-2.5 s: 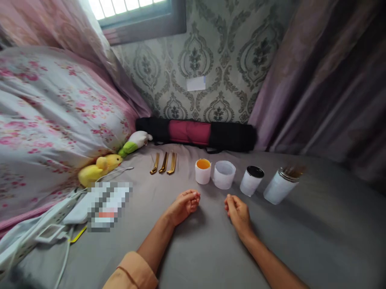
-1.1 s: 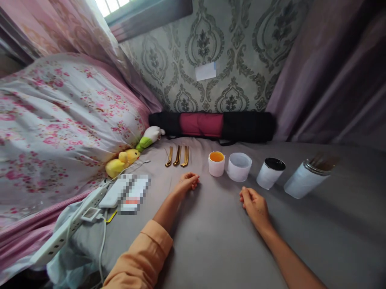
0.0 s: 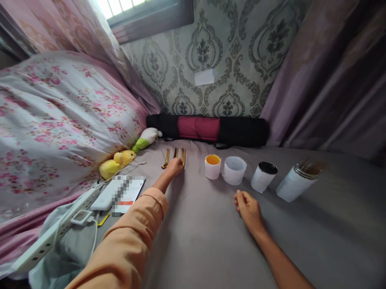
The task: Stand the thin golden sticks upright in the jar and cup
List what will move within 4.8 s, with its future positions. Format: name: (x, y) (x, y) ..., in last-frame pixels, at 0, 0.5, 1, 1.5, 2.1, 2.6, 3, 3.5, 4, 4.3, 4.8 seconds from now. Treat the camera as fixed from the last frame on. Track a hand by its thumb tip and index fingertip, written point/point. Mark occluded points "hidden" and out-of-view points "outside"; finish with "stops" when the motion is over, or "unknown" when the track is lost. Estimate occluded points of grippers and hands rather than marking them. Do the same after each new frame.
thin golden stick: hidden hidden hidden hidden hidden hidden hidden (189, 158) (191, 161) (194, 165) (194, 169)

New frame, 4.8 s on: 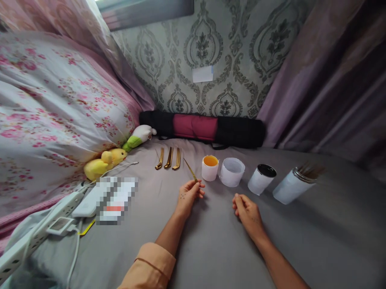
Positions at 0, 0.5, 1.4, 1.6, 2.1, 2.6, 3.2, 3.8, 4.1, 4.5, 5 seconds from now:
thin golden stick: (191, 171) (195, 169) (231, 180) (233, 186) (242, 190) (243, 191) (249, 192) (247, 196) (244, 197) (243, 196) (259, 187)
left hand: (201, 182)/(202, 181) (206, 190)/(207, 184) (214, 205)/(223, 197) (216, 205)/(225, 198) (218, 206)/(226, 201) (218, 206)/(226, 201) (225, 209)/(230, 206) (230, 214)/(234, 212) (230, 214)/(233, 213) (229, 213)/(231, 211) (219, 202)/(222, 201)
right hand: (236, 196)/(233, 203) (237, 196)/(233, 204) (236, 197)/(232, 199) (238, 197)/(232, 198) (239, 197)/(234, 193) (238, 199)/(234, 193) (244, 195)/(238, 195) (244, 199)/(238, 197) (258, 186)/(251, 181) (267, 176)/(260, 178) (292, 166)/(285, 168)

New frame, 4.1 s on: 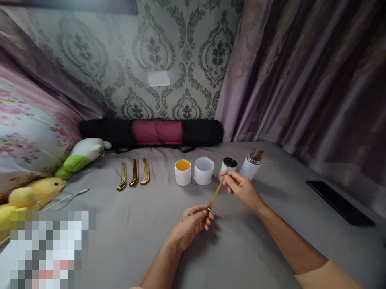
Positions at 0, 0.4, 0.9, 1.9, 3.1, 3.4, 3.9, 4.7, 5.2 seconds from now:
thin golden stick: (218, 190) (216, 190) (226, 178) (250, 147) (233, 155) stops
left hand: (210, 211)/(211, 208) (208, 210)/(209, 208) (197, 203)/(200, 201) (195, 203)/(197, 200) stops
right hand: (227, 177)/(220, 175) (231, 167)/(227, 169) (246, 154)/(242, 157) (268, 126)/(262, 129) (235, 144)/(232, 147) (231, 149)/(229, 152) (231, 148)/(228, 152) (240, 143)/(236, 147) (247, 142)/(243, 147)

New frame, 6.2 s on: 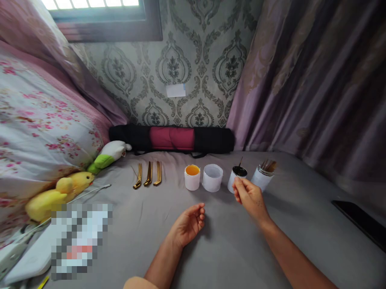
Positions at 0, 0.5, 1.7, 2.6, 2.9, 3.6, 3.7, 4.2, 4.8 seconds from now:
left hand: (201, 206)/(203, 205) (202, 207)/(203, 205) (179, 187)/(180, 187) (160, 180)/(161, 179) (160, 181)/(160, 179) (162, 181)/(162, 179) stops
right hand: (236, 179)/(234, 189) (216, 194)/(214, 203) (212, 200)/(211, 208) stops

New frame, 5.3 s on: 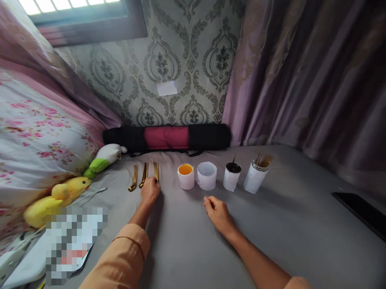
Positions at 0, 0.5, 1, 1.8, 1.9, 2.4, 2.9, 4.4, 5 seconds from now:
thin golden stick: hidden hidden hidden (159, 170) (160, 171) (163, 177) (167, 190) (176, 196) (181, 195)
left hand: (158, 181)/(158, 181) (156, 182)/(157, 182) (156, 182)/(157, 182) (163, 177)/(162, 177) (164, 177)/(163, 177) (168, 186)/(169, 184) (176, 202)/(177, 198) (185, 222)/(188, 210) (188, 219)/(191, 210)

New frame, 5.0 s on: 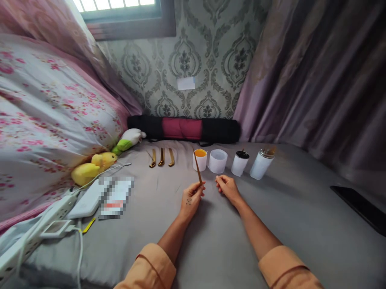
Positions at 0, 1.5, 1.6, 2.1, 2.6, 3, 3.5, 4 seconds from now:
thin golden stick: (198, 170) (214, 171) (214, 170) (216, 170) (217, 173) (219, 176) (224, 175) (240, 162)
left hand: (204, 188)/(206, 183) (212, 191)/(217, 190) (214, 191)/(218, 191) (212, 190)/(214, 189) (213, 192)/(215, 188) (214, 193)/(217, 191) (214, 192)/(216, 192) (208, 188)/(211, 189)
right hand: (217, 177)/(215, 182) (212, 166)/(212, 173) (212, 167)/(211, 173) (216, 168)/(213, 173) (218, 168)/(214, 173) (225, 159)/(221, 162) (237, 153)/(233, 158) (261, 142)/(259, 147)

